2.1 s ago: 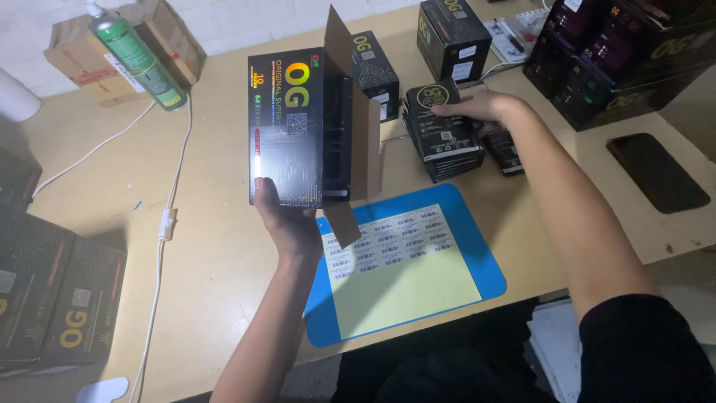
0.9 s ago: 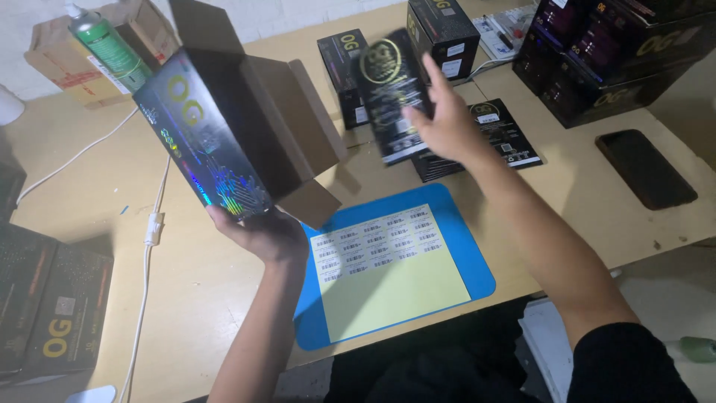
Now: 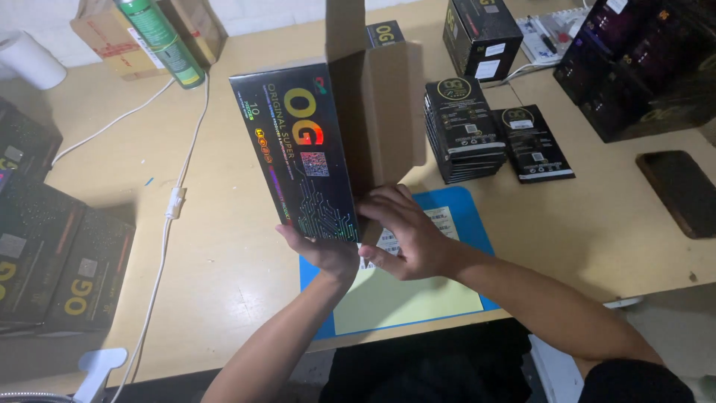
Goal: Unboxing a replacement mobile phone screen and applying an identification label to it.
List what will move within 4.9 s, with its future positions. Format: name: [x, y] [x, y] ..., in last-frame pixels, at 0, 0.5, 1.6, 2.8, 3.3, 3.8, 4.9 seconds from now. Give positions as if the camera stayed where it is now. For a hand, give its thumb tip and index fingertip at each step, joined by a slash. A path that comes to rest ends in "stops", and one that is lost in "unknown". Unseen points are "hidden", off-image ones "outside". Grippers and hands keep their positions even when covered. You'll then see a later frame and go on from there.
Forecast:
black OG cardboard box with open flaps: [319, 140] [353, 117] [339, 142] stops
black OG screen pouch: [463, 115] [463, 115] [463, 115] [463, 115] [465, 120] [480, 96] [378, 203]
left hand: [289, 223]/[298, 179] [348, 186]/[317, 165] [412, 272]/[424, 224] [415, 273]/[420, 227] [410, 277]/[417, 231] [414, 241]/[402, 183] [392, 223]/[398, 175]
right hand: [363, 253]/[350, 209] [386, 191]/[383, 169] [485, 108]/[496, 109] [632, 178]/[672, 160] [473, 114]/[504, 111] [480, 120]/[496, 113] [419, 208]/[413, 200]

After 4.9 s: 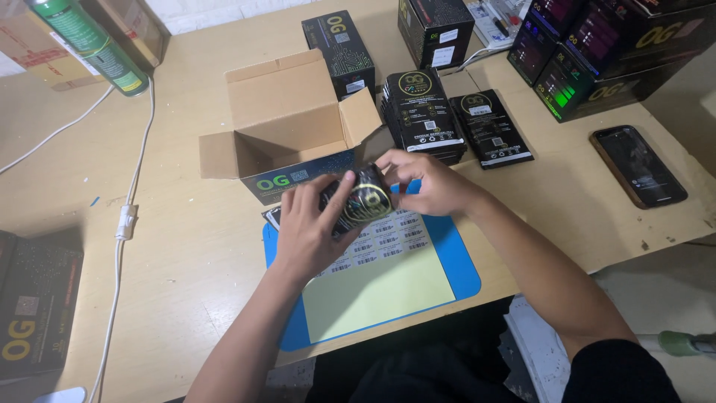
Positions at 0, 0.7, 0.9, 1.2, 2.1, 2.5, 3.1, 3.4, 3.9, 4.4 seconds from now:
black OG screen pouch: [336, 204] [316, 208] [313, 216] [300, 213] stops
phone screen with orange flex cable: hidden [436, 137] [412, 175] [382, 191] [359, 143] [357, 141] [359, 139] [410, 93] [417, 91] [396, 108]
left hand: [357, 221]/[355, 172] [351, 232]/[338, 176] [360, 228]/[360, 188] [360, 225]/[362, 222] [364, 224]/[369, 215] [357, 217]/[372, 215] [369, 217]/[369, 205] [367, 219]/[368, 188] [389, 246]/[394, 241] [383, 268]/[384, 258]
right hand: [381, 203]/[374, 196] [479, 94]/[470, 105] [428, 132]/[423, 139] [389, 180]/[388, 186] [383, 195]/[380, 203] [381, 187]/[377, 199] [372, 191]/[368, 200] [417, 147]/[412, 154] [429, 120]/[419, 125] [409, 146]/[409, 157]

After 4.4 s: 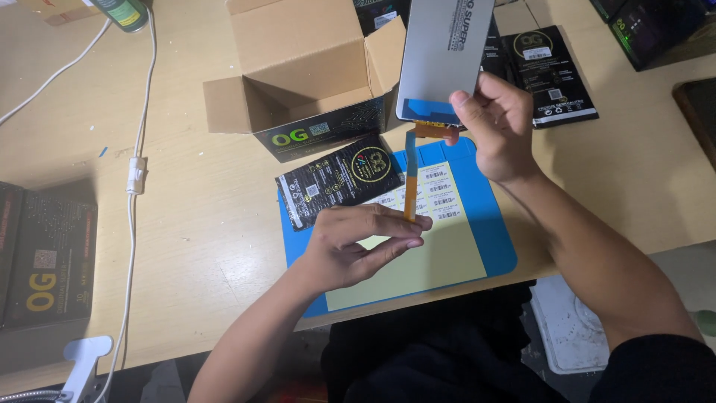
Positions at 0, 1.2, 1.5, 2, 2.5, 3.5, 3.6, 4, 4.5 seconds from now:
phone screen with orange flex cable: [445, 47] [370, 151] [378, 142] [346, 109] [378, 120] [370, 121] [363, 126] [341, 137] [326, 145]
left hand: [417, 250]/[419, 240] [394, 202]/[396, 202] [350, 181]/[361, 172] [298, 136]/[298, 127] [366, 171]/[360, 148] [349, 184]/[345, 144] [334, 192]/[328, 153] [311, 189]/[308, 154] [287, 197]/[291, 153]
right hand: [454, 99]/[453, 113] [401, 185]/[400, 204] [389, 185]/[374, 159] [428, 106]/[423, 99] [454, 86]/[458, 81] [479, 133]/[480, 140] [467, 119]/[471, 124] [439, 166]/[442, 163] [422, 193]/[424, 192]

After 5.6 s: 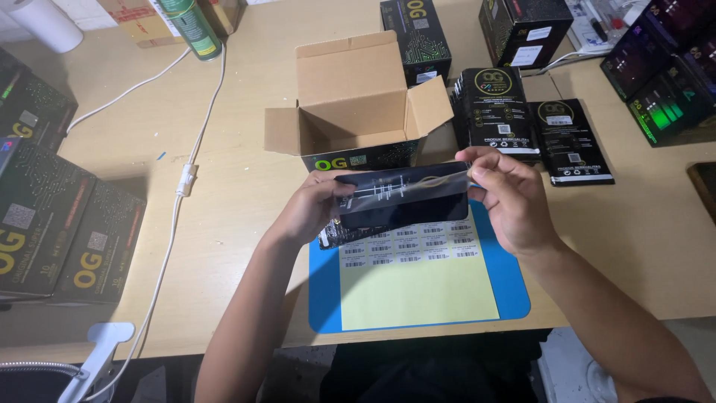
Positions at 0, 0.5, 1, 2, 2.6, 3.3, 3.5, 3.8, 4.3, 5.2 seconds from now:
phone screen with orange flex cable: [403, 196] [407, 193] [416, 178] [414, 151] [412, 157] [417, 165] [413, 148] [419, 149] [425, 148] [384, 132]
left hand: [350, 191]/[371, 178] [352, 179]/[372, 192] [366, 174]/[383, 185] [365, 174]/[384, 145] [368, 176]/[387, 158] [353, 177]/[383, 167] [354, 176]/[377, 154] [366, 181]/[385, 155] [365, 187]/[387, 159] [327, 179]/[347, 152]
right hand: [478, 171]/[473, 180] [483, 165]/[478, 173] [487, 160]/[483, 171] [396, 229]/[388, 198] [471, 143]/[450, 121] [475, 149]/[481, 117] [483, 157]/[495, 101] [406, 202]/[403, 173] [432, 182]/[411, 171] [474, 169]/[472, 185]

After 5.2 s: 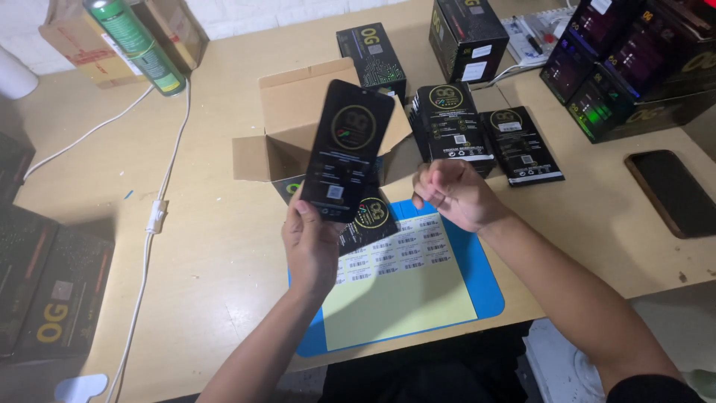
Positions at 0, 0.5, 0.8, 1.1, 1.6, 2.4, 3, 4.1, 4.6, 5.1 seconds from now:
phone screen with orange flex cable: [347, 151] [379, 164] [395, 175] [386, 171] [398, 177] [401, 176] [404, 173] [382, 199] [398, 210] [408, 219]
left hand: [296, 201]/[313, 173] [327, 212]/[344, 180] [344, 214]/[360, 185] [335, 210]/[350, 179] [348, 216]/[363, 186] [379, 222]/[382, 197] [361, 202]/[381, 184] [394, 245]/[378, 200] [407, 252]/[395, 206] [412, 261]/[404, 215]
right hand: [433, 178]/[434, 193] [404, 194]/[397, 172] [397, 192]/[395, 189] [411, 179]/[405, 199] [406, 182]/[405, 194] [404, 190]/[397, 183] [413, 191]/[406, 191] [448, 263]/[451, 252] stops

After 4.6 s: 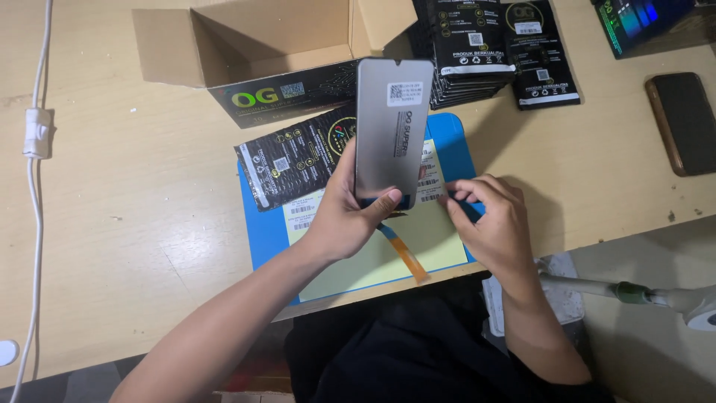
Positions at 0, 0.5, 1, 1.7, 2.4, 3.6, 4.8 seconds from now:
black OG screen pouch: [308, 154] [308, 154] [308, 154] [308, 154] [308, 154] [308, 154] [316, 136]
phone screen with orange flex cable: [393, 134] [402, 146] [403, 147] [402, 147] [399, 143] [369, 123] [453, 16]
small white barcode label: [431, 195] [431, 195] [431, 195] [431, 195] [441, 163] [378, 106] [486, 4]
left hand: [401, 192]/[389, 129] [403, 201]/[397, 141] [403, 199]/[399, 140] [403, 202]/[400, 145] [403, 197]/[404, 146] [396, 183]/[390, 147] [345, 172]/[320, 75]
right hand: [448, 198]/[450, 188] [441, 197]/[444, 188] [441, 198]/[441, 188] [431, 208]/[446, 178] [449, 167]/[452, 163] [391, 94]/[390, 56] [499, 6]/outside

